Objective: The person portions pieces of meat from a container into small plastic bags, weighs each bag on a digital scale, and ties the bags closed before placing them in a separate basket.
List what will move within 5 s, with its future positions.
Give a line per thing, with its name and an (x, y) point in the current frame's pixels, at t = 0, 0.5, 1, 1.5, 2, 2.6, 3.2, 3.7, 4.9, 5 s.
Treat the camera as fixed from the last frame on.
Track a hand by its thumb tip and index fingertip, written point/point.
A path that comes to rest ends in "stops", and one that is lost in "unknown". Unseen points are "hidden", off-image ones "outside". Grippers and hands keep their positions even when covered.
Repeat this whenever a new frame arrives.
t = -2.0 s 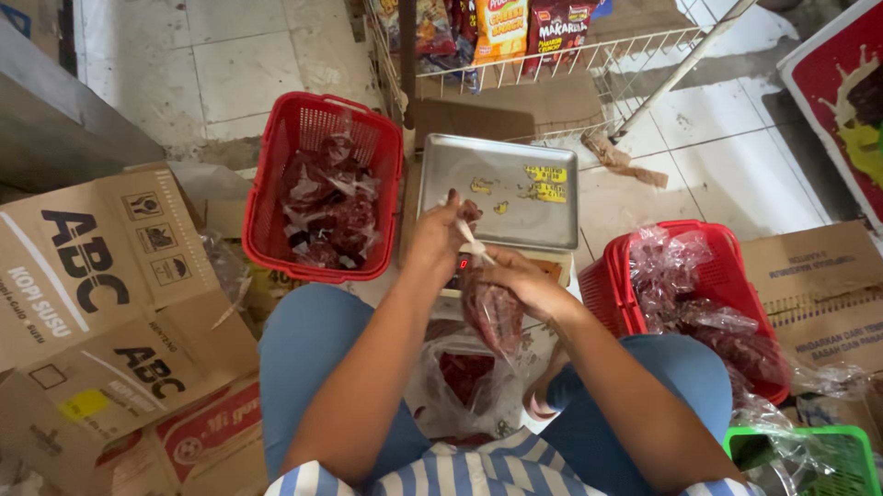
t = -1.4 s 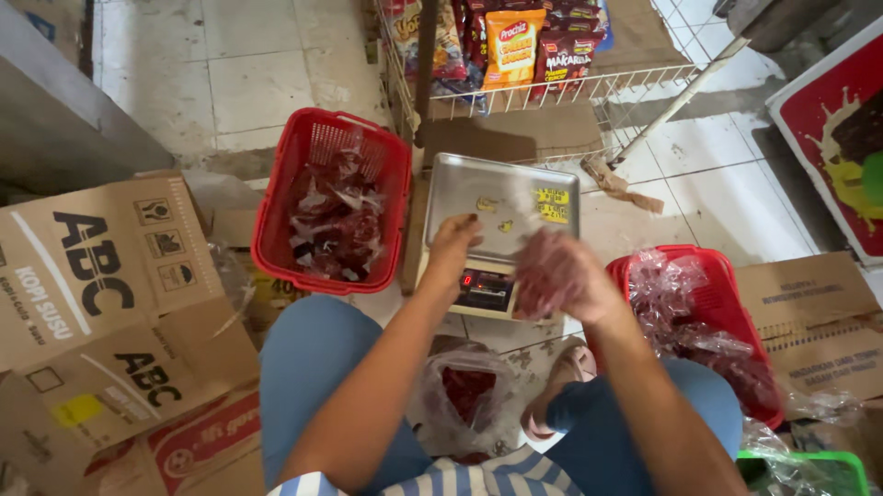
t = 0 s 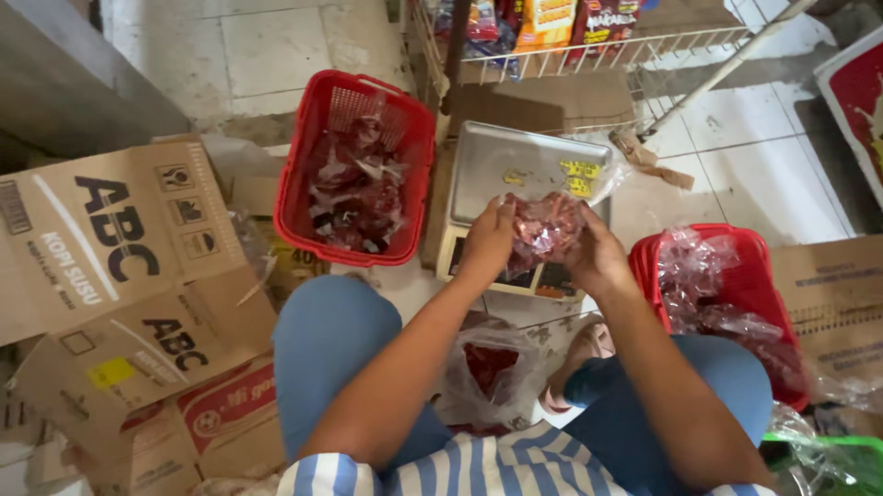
small clear bag of red meat: (544, 229) (534, 234) (568, 214) hidden hidden hidden hidden hidden hidden hidden
small clear bag of red meat: hidden hidden hidden hidden hidden hidden hidden (662, 337) (493, 161) (499, 160)
red plastic basket: (717, 311) (717, 311) (717, 311) (717, 311) (717, 311) (716, 306) (699, 289) (691, 292) stops
left hand: (509, 201)/(510, 203) (522, 227)/(519, 217) (512, 228)/(505, 223) (516, 243)/(512, 228) (518, 264)/(505, 257) (531, 312)/(519, 304) (531, 316)/(521, 306) (537, 321)/(531, 303) (483, 249)/(465, 239) (476, 251)/(460, 238)
right hand: (585, 206)/(559, 201) (545, 233)/(545, 209) (576, 213)/(576, 206) (563, 238)/(565, 211) (652, 253)/(669, 233) (625, 297)/(625, 297) (624, 260)/(630, 259) (662, 321)/(657, 305) (536, 348)/(533, 332) (533, 353)/(528, 336)

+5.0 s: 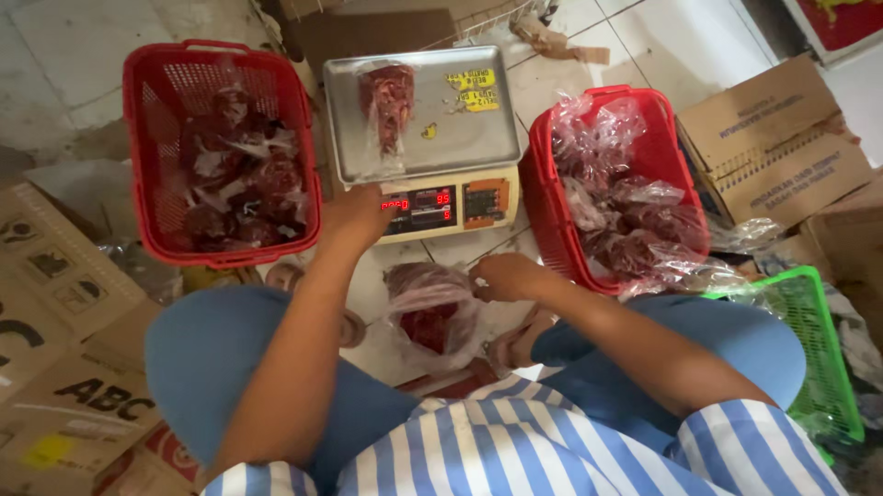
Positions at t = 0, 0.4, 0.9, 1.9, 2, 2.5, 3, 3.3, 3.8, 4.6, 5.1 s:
small clear bag of red meat: (388, 105) (388, 105) (385, 101) (490, 267) (488, 279) (487, 288) (467, 246) (466, 234) (474, 274) (483, 231) (487, 237)
left hand: (394, 214)/(374, 204) (392, 206)/(394, 178) (393, 197)/(350, 150) (497, 263)/(496, 221) (510, 280)/(515, 250) (492, 267)/(498, 266) (469, 251)/(465, 240) (450, 216)/(445, 206) (480, 234)/(481, 224) (493, 240)/(492, 225) (478, 222)/(483, 209)
right hand: (482, 298)/(475, 282) (475, 280)/(468, 261) (466, 301)/(465, 291) (487, 220)/(477, 203) (497, 222)/(484, 203) (534, 274)/(506, 241) (534, 235)/(525, 243) (516, 224)/(504, 224) (503, 236)/(493, 229) (501, 229)/(501, 223) (508, 234)/(502, 208)

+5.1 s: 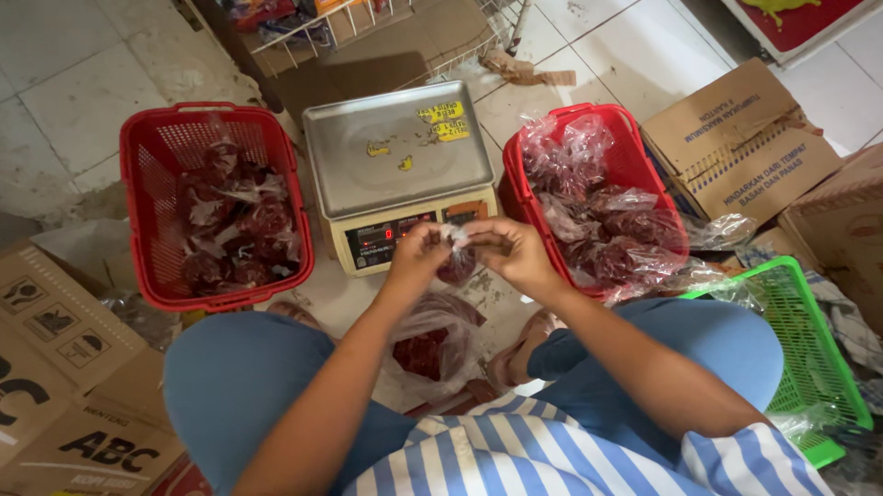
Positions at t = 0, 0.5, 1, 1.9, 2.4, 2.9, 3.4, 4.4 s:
small clear bag of red meat: (457, 260) (470, 268) (466, 290) (485, 293) (483, 312) (401, 255) hidden hidden
left hand: (449, 248)/(453, 235) (465, 255)/(461, 237) (465, 253)/(468, 239) (483, 281)/(479, 275) (495, 301)/(493, 294) (392, 223)/(404, 246) (456, 265)/(447, 242) (460, 276)/(439, 270)
right hand: (475, 255)/(466, 231) (473, 244)/(476, 234) (479, 255)/(479, 245) (479, 277)/(473, 268) (501, 260)/(498, 270) (482, 271)/(474, 267) (558, 259)/(560, 254) (506, 138)/(504, 129)

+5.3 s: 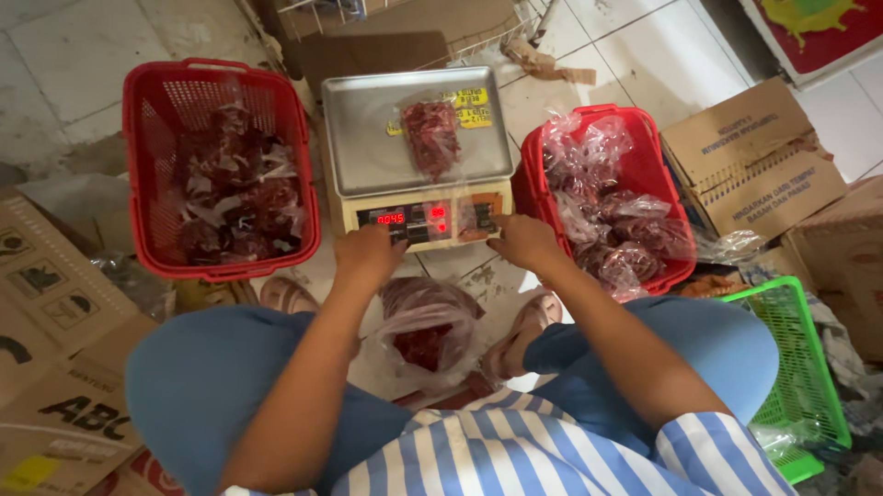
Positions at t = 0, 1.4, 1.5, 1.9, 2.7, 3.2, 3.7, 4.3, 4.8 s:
small clear bag of red meat: (432, 138) (432, 138) (432, 138) (432, 138) (426, 135) (421, 141) (436, 133) (437, 139) (500, 280)
left hand: (406, 246)/(383, 245) (408, 308)/(403, 294) (409, 303)/(405, 292) (459, 254)/(424, 235) (456, 200)/(454, 202) (442, 186)/(439, 193) (429, 230)/(394, 218) (441, 216)/(434, 213) (510, 259)/(505, 230)
right hand: (491, 245)/(494, 222) (421, 345)/(419, 344) (422, 342)/(412, 340) (468, 314)/(460, 310) (464, 175)/(461, 172) (472, 182)/(466, 169) (496, 198)/(495, 184) (488, 241)/(492, 165) (492, 226)/(477, 215)

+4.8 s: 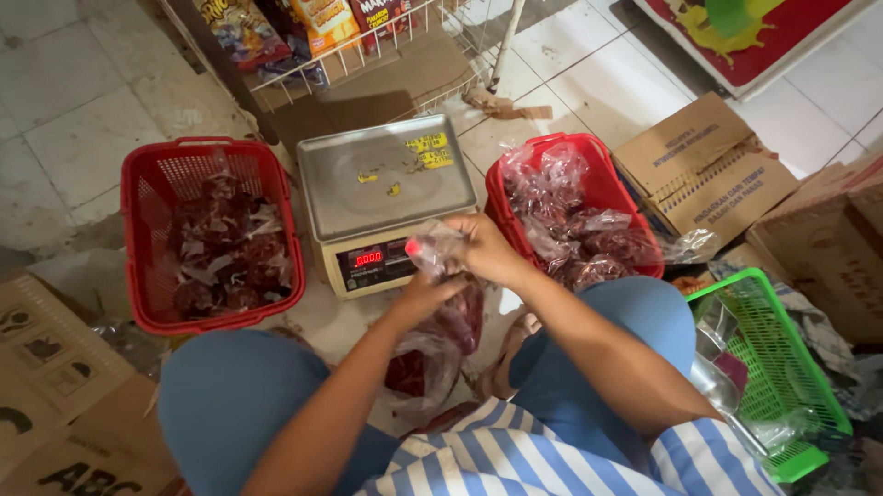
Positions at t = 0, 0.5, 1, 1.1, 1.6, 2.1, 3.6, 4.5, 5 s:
small clear bag of red meat: (455, 300) (402, 322) (395, 305) (428, 290) (405, 245) (425, 245) (433, 275) (443, 276) (449, 280)
left hand: (469, 283)/(464, 258) (435, 289)/(435, 283) (427, 296)/(415, 294) (441, 293)/(433, 290) (401, 242)/(402, 233) (413, 256)/(414, 248) (421, 263)/(426, 257) (431, 265)/(434, 250) (437, 263)/(446, 240)
right hand: (446, 253)/(430, 246) (452, 261)/(424, 242) (462, 276)/(460, 283) (460, 261)/(457, 273) (437, 281)/(430, 289) (442, 259)/(431, 251) (451, 271)/(438, 250) (441, 256)/(447, 249) (452, 259)/(455, 248)

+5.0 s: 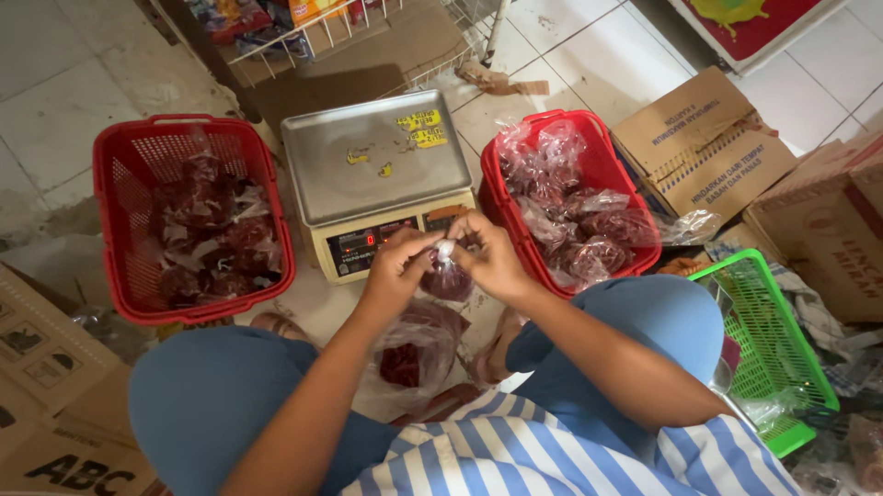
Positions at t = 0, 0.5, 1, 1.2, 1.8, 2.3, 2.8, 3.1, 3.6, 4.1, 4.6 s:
small clear bag of red meat: (446, 274) (432, 274) (425, 266) (437, 274) (420, 282) (440, 285) (442, 307) (437, 308) (449, 288) (424, 299) hidden
left hand: (432, 255)/(441, 231) (421, 254)/(420, 250) (424, 255)/(420, 248) (429, 254)/(425, 248) (415, 246)/(412, 246) (444, 277)/(441, 256) (441, 280)/(435, 282) (438, 284)/(445, 268) (447, 275)/(450, 261) (427, 266)/(430, 265) (407, 260)/(399, 235)
right hand: (448, 250)/(451, 239) (441, 259)/(437, 248) (430, 263)/(437, 246) (434, 262)/(434, 243) (424, 274)/(420, 262) (443, 265)/(440, 256) (442, 275)/(431, 270) (428, 283)/(423, 283) (457, 241)/(446, 243) (465, 218)/(453, 214) (455, 274)/(446, 258)

